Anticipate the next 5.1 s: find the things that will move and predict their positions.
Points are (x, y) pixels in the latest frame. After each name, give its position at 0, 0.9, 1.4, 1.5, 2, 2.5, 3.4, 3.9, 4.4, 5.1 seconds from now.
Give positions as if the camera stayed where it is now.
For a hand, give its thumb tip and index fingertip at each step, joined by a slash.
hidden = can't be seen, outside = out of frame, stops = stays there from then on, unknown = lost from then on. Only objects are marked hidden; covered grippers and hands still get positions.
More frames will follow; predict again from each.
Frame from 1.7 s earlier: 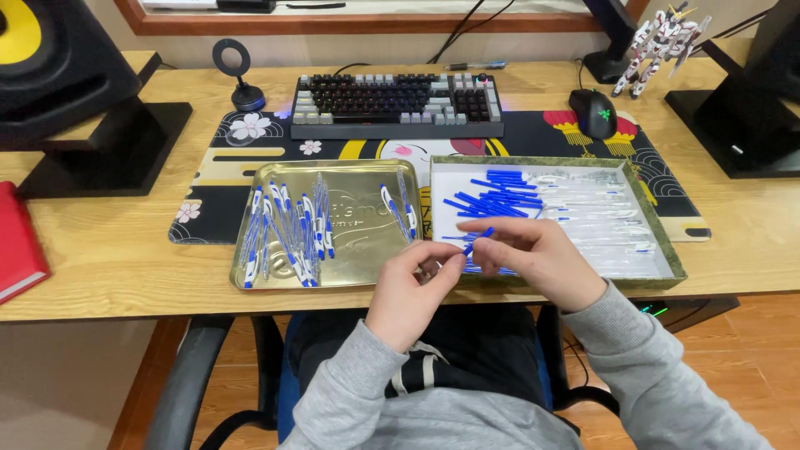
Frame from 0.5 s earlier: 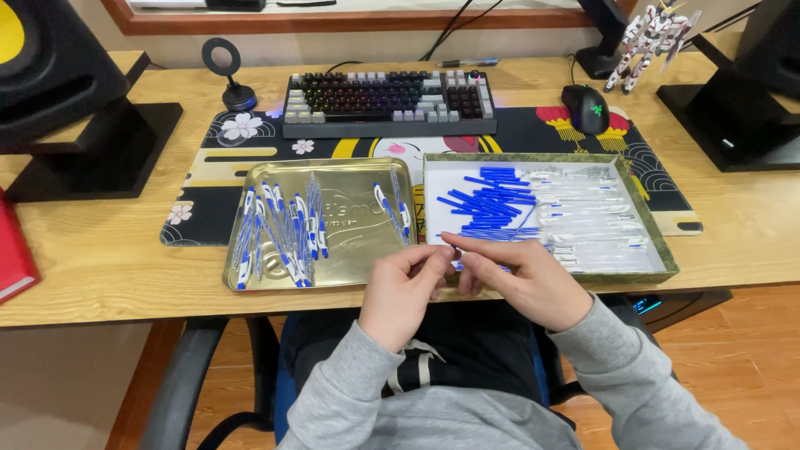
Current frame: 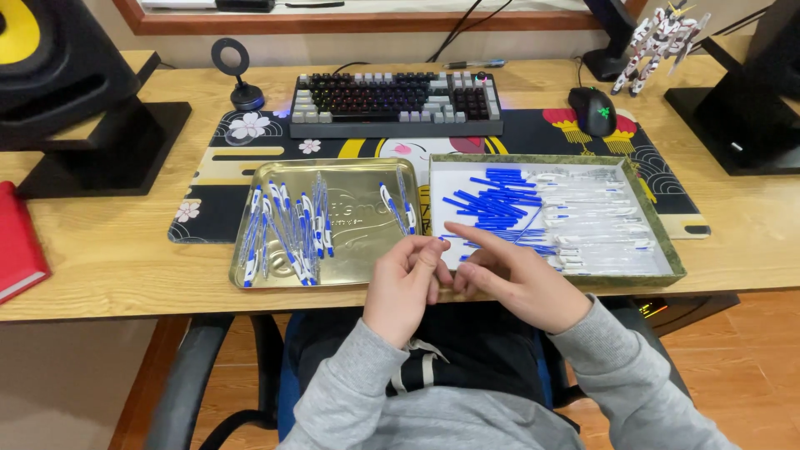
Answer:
black computer mouse: (592, 110) (592, 110) (570, 103) (570, 101) (585, 91) (641, 113) (628, 127) (638, 147) (645, 162) (644, 159)
clear pen with white clip: (446, 267) hidden hidden hidden hidden hidden (445, 318) (443, 324) (479, 345) (253, 187)
blue pen plunger: hidden hidden hidden hidden hidden hidden hidden (479, 311) (511, 341) (257, 164)
left hand: (438, 240)/(449, 245) (418, 233)/(421, 259) (473, 286)/(468, 306) (497, 342)/(483, 355) (476, 356)/(464, 377) (458, 296)/(467, 312) (459, 300)/(481, 326) (468, 322)/(493, 333) (487, 360)/(508, 363) (252, 201)/(246, 180)
right hand: (465, 271)/(447, 227) (628, 140)/(667, 123) (587, 128)/(630, 101) (581, 116)/(625, 95) (599, 111)/(632, 87) (649, 164)/(687, 133) (646, 175)/(678, 139) unknown

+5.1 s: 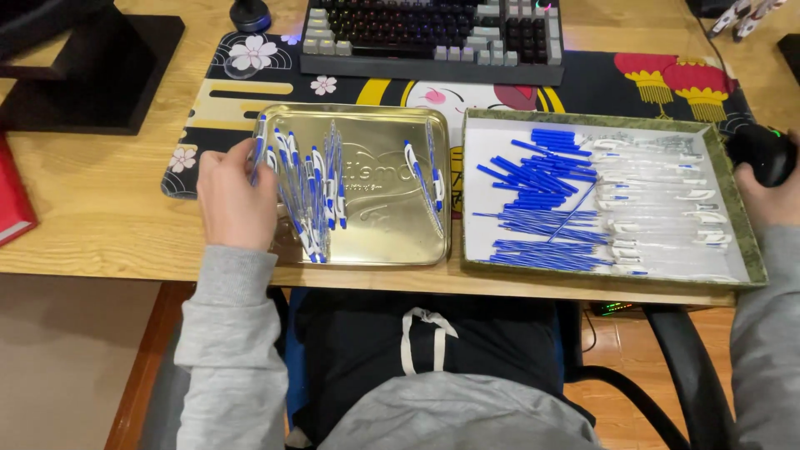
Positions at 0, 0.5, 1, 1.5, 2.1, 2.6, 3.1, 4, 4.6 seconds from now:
clear pen with white clip: (258, 153) (258, 163) (257, 169) stops
blue pen plunger: (262, 119) (265, 134) (264, 137) hidden hidden hidden hidden hidden hidden
blue and white pen: (300, 225) (314, 235) (318, 225) hidden hidden hidden hidden (292, 213) (292, 213)
left hand: (258, 167)/(251, 139) (323, 167)/(301, 162) (291, 172)/(292, 159) (313, 167)/(314, 152) (453, 73)/(436, 33) (450, 18)/(423, 22) (475, 56)/(456, 26) (572, 246)/(562, 202) (625, 223)/(601, 222)
right hand: (746, 165)/(789, 132) (747, 163)/(793, 132) (744, 164)/(792, 131) (747, 163)/(783, 132) (766, 152)/(796, 133) (764, 158)/(794, 137) (761, 158)/(789, 138) (739, 168)/(776, 132) (743, 168)/(783, 132)

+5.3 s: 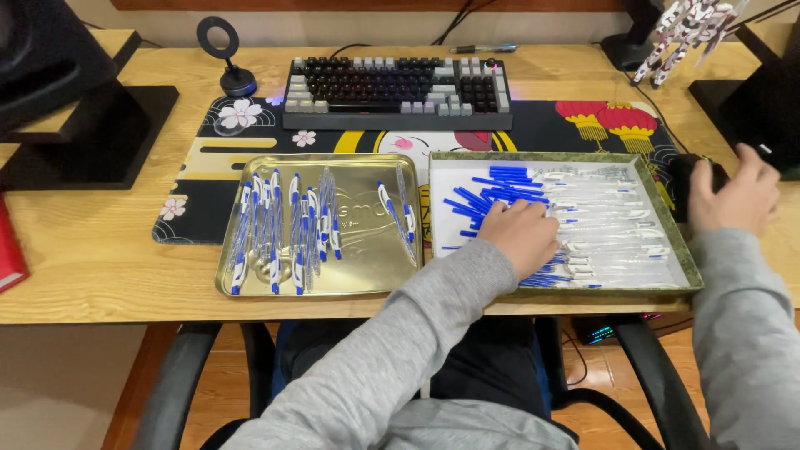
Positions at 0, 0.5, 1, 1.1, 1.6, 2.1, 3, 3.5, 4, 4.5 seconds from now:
black computer mouse: (695, 181) (694, 206) stops
clear pen barrel with white clip: hidden hidden hidden hidden hidden hidden hidden (567, 201) (469, 257) (454, 266)
left hand: (557, 241)/(542, 243) (540, 277)/(546, 255) (477, 363)/(478, 384) (455, 341)/(461, 360) (434, 316)/(446, 331) (433, 313)/(445, 329) (437, 320)/(449, 332) (438, 325)/(448, 338) (452, 266)/(447, 251) (456, 280)/(459, 269)
right hand: (702, 165)/(738, 148) (571, 193)/(563, 186) (611, 123)/(607, 125) (545, 109)/(540, 107) (374, 91)/(386, 67) (372, 88)/(384, 71) (560, 205)/(565, 190) (556, 201)/(564, 193) (482, 242)/(479, 238) (463, 244)/(452, 236)

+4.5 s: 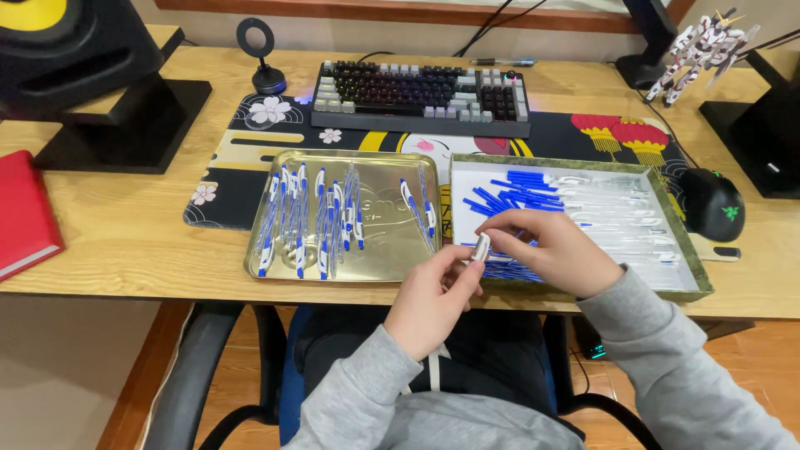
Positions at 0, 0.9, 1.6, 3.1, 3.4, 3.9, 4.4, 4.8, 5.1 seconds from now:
clear pen barrel with white clip: (479, 254) (494, 273) (495, 274) (464, 264) (466, 260) (471, 261) (472, 262) (462, 258) (456, 256)
thin blue ink refill: hidden hidden hidden hidden hidden hidden (502, 262) (506, 243) (521, 250)
left hand: (481, 266)/(483, 257) (494, 285)/(496, 287) (495, 286)/(498, 288) (484, 267)/(477, 254) (479, 261)/(473, 248) (483, 264)/(476, 251) (485, 265)/(478, 252) (472, 260)/(476, 242) (463, 255)/(475, 235)
right hand: (489, 233)/(478, 226) (618, 178)/(624, 180) (623, 179)/(630, 188) (484, 251)/(476, 244) (497, 259)/(496, 237) (497, 266)/(494, 253) (500, 259)/(501, 259) (499, 239)/(491, 228) (505, 221)/(486, 184)

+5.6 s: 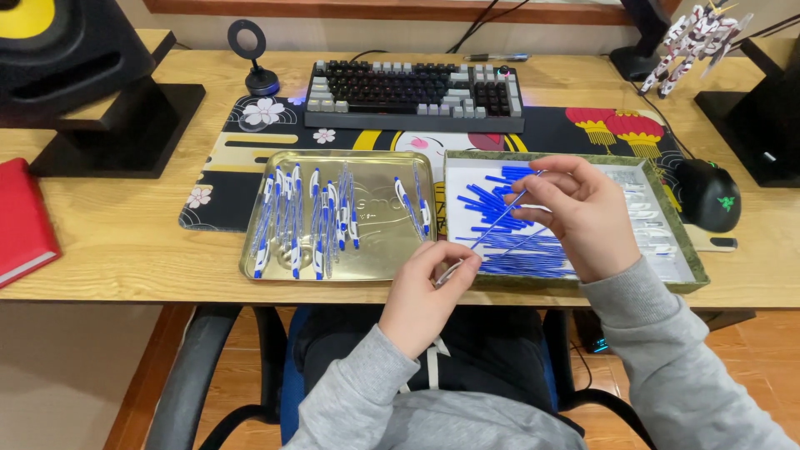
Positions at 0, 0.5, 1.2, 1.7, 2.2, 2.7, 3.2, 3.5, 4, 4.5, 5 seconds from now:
clear pen barrel with white clip: (449, 271) (442, 267) (443, 269) (446, 271) (443, 273) (426, 267) (439, 271) (437, 269) (440, 271) (447, 270) (448, 274)
thin blue ink refill: (499, 219) (505, 231) (442, 271) hidden hidden hidden hidden hidden hidden hidden hidden
blue pen plunger: hidden hidden hidden (492, 183) (497, 188) (475, 233) (487, 242) (488, 241) (485, 243) (478, 255) hidden
left hand: (475, 262)/(475, 258) (470, 256)/(471, 252) (474, 263)/(467, 235) (477, 265)/(474, 250) (478, 263)/(475, 253) (455, 247)/(459, 240) (478, 260)/(481, 251) (471, 252)/(476, 244) (479, 260)/(476, 248) (484, 260)/(482, 260) (480, 262)/(481, 259)
right hand: (528, 182)/(528, 165) (546, 196)/(550, 182) (492, 184)/(484, 173) (488, 190)/(488, 179) (494, 175)/(497, 173) (486, 213)/(484, 201) (503, 227)/(505, 218) (501, 237)/(493, 220) (498, 236)/(500, 216) (486, 256)/(485, 253) (492, 254)/(479, 265)

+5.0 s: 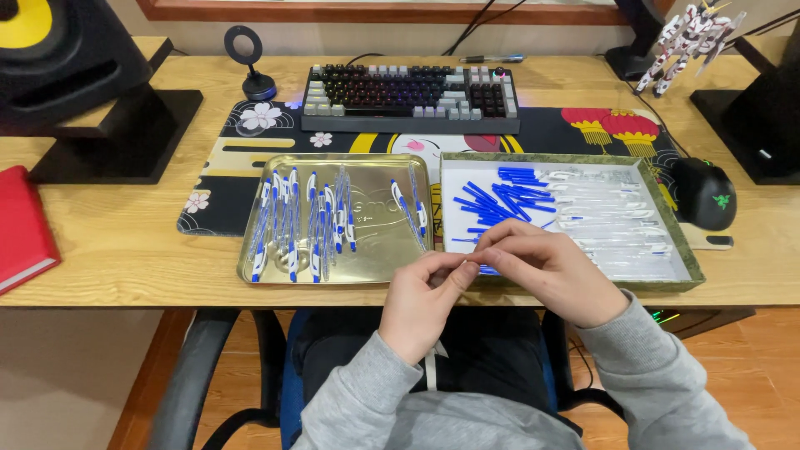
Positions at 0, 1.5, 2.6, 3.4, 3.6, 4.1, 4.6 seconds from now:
clear pen barrel with white clip: (444, 274) (358, 195) hidden (356, 198) stops
blue and white pen: (404, 209) (404, 209) (404, 209) (399, 230) (376, 206) (372, 199) (371, 197)
blue and white pen: (418, 204) (418, 204) (418, 204) (418, 204) (416, 199) (405, 204) (394, 203)
left hand: (476, 262)/(476, 258) (352, 215)/(347, 178) (397, 203)/(393, 196) (396, 220)/(407, 212) (420, 230)/(428, 217) (400, 233)/(397, 226) (391, 233)/(388, 222)
right hand: (487, 253)/(474, 264) (516, 237)/(493, 237) (516, 243)/(491, 235) (520, 240)/(495, 235) (521, 238)/(498, 237) (548, 218)/(529, 213) (560, 218)/(565, 206)

